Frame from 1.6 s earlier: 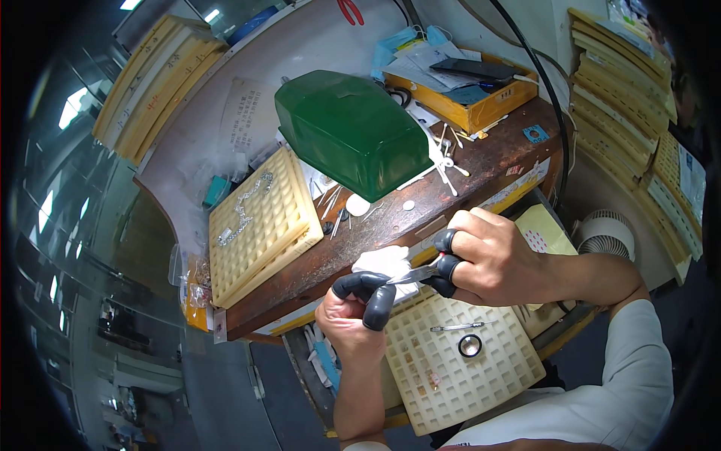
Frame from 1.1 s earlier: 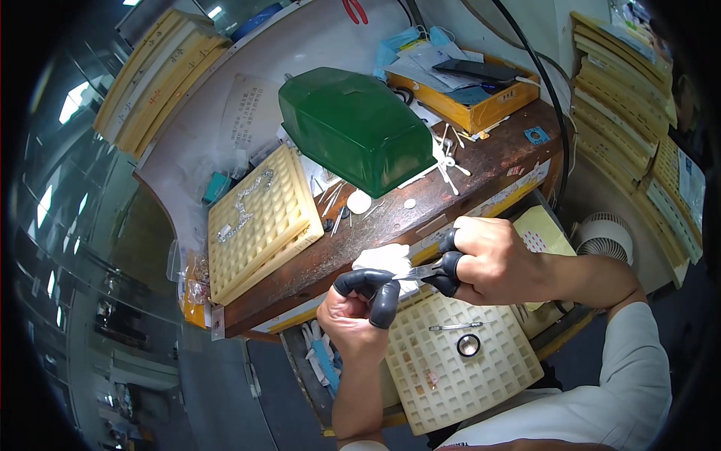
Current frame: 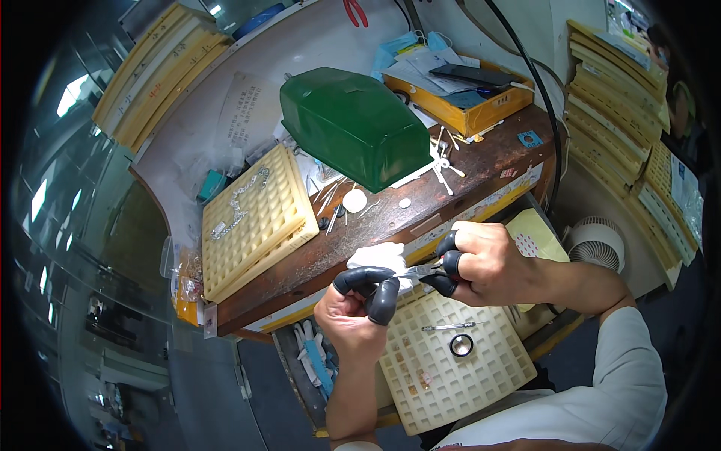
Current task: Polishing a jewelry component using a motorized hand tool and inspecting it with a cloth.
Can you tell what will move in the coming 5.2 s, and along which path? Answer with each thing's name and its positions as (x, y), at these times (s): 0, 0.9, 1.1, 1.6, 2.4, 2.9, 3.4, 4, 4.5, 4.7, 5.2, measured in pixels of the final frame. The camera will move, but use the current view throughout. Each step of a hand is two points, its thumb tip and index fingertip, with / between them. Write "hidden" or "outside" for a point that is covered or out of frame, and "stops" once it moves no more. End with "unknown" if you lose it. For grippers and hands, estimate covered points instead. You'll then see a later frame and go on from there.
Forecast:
red-handled cutting pliers: (430, 268) (431, 267) (443, 269) (454, 285) (460, 282) stops
metal tweezers: hidden hidden hidden hidden hidden hidden (506, 301) (506, 288) (496, 266) (464, 280) (461, 283)
left hand: (390, 286)/(376, 276) (385, 290)/(374, 278) (382, 292)/(373, 282) (369, 280)/(357, 267) (374, 284)/(358, 261) (369, 284)/(359, 272) (331, 295)/(313, 272) (355, 283)/(339, 263) (361, 272)/(350, 251) stops
right hand: (448, 279)/(469, 273) (453, 279)/(471, 269) (459, 278)/(476, 269) (469, 300)/(473, 289) (475, 308)/(474, 301) (489, 310)/(489, 303) (504, 267)/(507, 261) (517, 313)/(526, 303) (494, 281)/(491, 275) (462, 300)/(453, 294) (462, 302)/(455, 300)

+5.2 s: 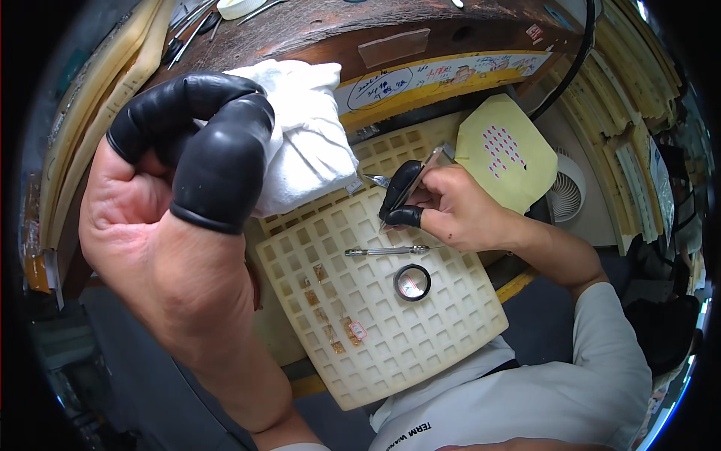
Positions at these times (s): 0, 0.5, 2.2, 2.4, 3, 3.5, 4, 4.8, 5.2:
metal tweezers: (415, 183) (414, 183) (436, 194) (439, 167) (527, 68) outside outside outside (560, 15)
tiny metal jewelry component: hidden hidden hidden hidden hidden hidden hidden (365, 166) (345, 152)
left hand: (218, 133)/(210, 86) (218, 136)/(210, 84) (256, 137)/(220, 98) (252, 137)/(221, 102) (379, 216)/(373, 177) (347, 202)/(307, 170) (348, 202)/(299, 180) (349, 195)/(306, 169) (340, 170)/(286, 143)
right hand: (409, 213)/(397, 209) (411, 214)/(397, 209) (429, 218)/(420, 203) (434, 203)/(434, 190) (489, 111)/(453, 88) (475, 31)/(461, 38) (471, 43)/(466, 50) (452, 45)/(450, 51) (488, 81)/(482, 30)

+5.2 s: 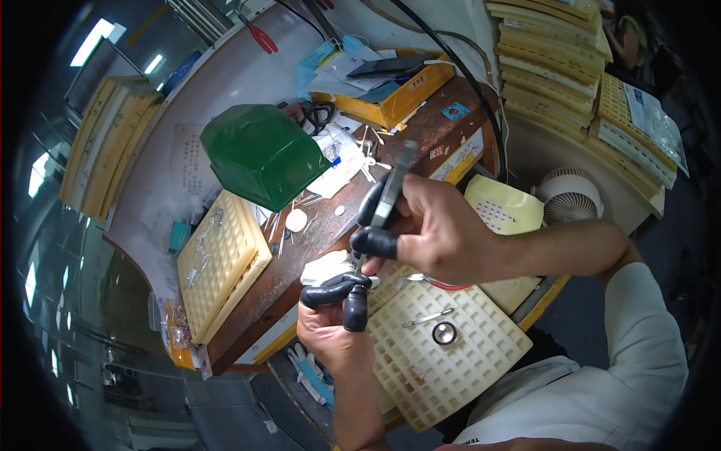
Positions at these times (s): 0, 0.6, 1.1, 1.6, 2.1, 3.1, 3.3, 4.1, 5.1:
metal tweezers: (386, 203) (396, 236) (399, 234) (406, 229) (411, 235) (426, 251) (433, 253) (439, 275) (425, 241)
right hand: (380, 245)/(373, 225) (398, 263)/(373, 238) (391, 267)/(373, 243) (384, 273)/(378, 242) (394, 268)/(373, 236) (396, 280)/(382, 264) (394, 279)/(383, 260) (400, 294)/(394, 277) (401, 275)/(391, 256)

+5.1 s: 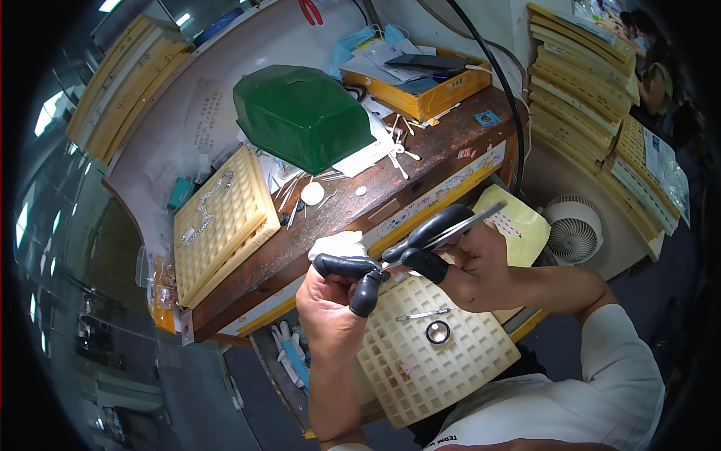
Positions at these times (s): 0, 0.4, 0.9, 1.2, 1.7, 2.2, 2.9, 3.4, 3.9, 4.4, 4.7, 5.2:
metal tweezers: (445, 235) (429, 222) (432, 216) (427, 224) (431, 213) (429, 214) (430, 213) (432, 220) (433, 223) (433, 231) (438, 234) (444, 262)
left hand: (378, 274)/(357, 254) (384, 276)/(369, 265) (386, 276)/(373, 268) (387, 278)/(373, 267) (387, 276)/(373, 266) (386, 278)/(371, 267) (386, 278)/(372, 267) (387, 276)/(372, 266) (371, 275)/(354, 260) stops
right hand: (415, 265)/(409, 244) (418, 247)/(414, 226) (416, 241)/(414, 225) (422, 243)/(417, 225) (421, 236)/(415, 221) (418, 236)/(415, 223) (419, 237)/(415, 223) (429, 240)/(421, 227) (419, 244)/(419, 223) (414, 253)/(416, 232) (418, 255)/(414, 235) (407, 274)/(402, 261)

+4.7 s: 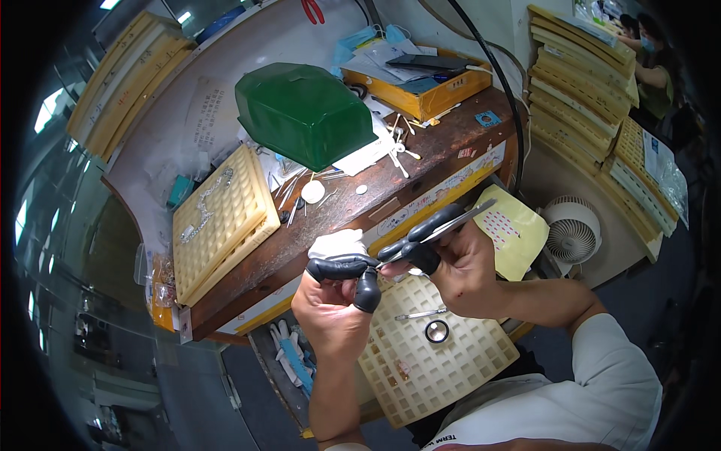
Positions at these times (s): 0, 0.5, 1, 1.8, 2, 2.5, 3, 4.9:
metal tweezers: (438, 232) (444, 261) (445, 276) (435, 303) (434, 303) (432, 305) (428, 302) (484, 268)
tiny metal jewelry component: (377, 267) (377, 264) (376, 265) (368, 272) (368, 273) (367, 274) (363, 270) (434, 282)
left hand: (374, 275)/(355, 258) (379, 273)/(356, 257) (372, 272)/(348, 255) (353, 271)/(337, 260) (353, 268)/(337, 260) (357, 271)/(336, 258) (356, 269)/(334, 260) (390, 352)/(388, 342)
right hand: (419, 253)/(415, 233) (407, 273)/(403, 259) (404, 283)/(399, 269) (409, 305)/(409, 288) (412, 306)/(407, 292) (413, 299)/(400, 285) (408, 290)/(397, 286) (469, 282)/(465, 267)

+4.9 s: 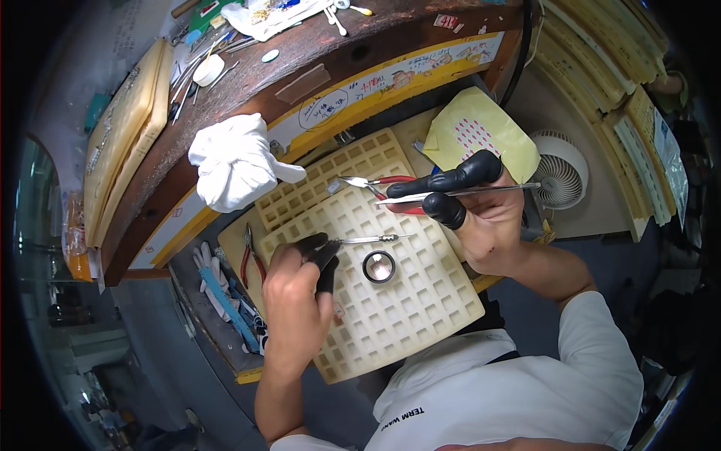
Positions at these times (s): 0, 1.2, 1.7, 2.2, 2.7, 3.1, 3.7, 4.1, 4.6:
metal tweezers: (456, 193) (380, 133) (335, 143) (334, 179) (330, 197) (329, 202) (328, 201) (331, 200) (333, 192)
red-handled needle-nose pliers: (250, 254) (234, 262) (247, 224) (251, 218) stops
tiny metal jewelry component: (377, 203) (267, 162) (238, 163) (242, 168) stops
left hand: (320, 289)/(317, 277) (239, 271)/(220, 269) (239, 260)/(233, 268) (241, 266)/(238, 270) (242, 273)/(238, 269) (241, 272)/(236, 274) (244, 272)/(234, 279) (249, 271)/(237, 281) (247, 269)/(238, 271)
right hand: (430, 210)/(427, 185) (343, 160)/(314, 140) (296, 163)/(278, 140) (297, 187)/(271, 160) (296, 193)/(277, 175) (306, 200)/(272, 179) (294, 194)/(274, 174) (292, 198)/(273, 175) (294, 196)/(279, 168)

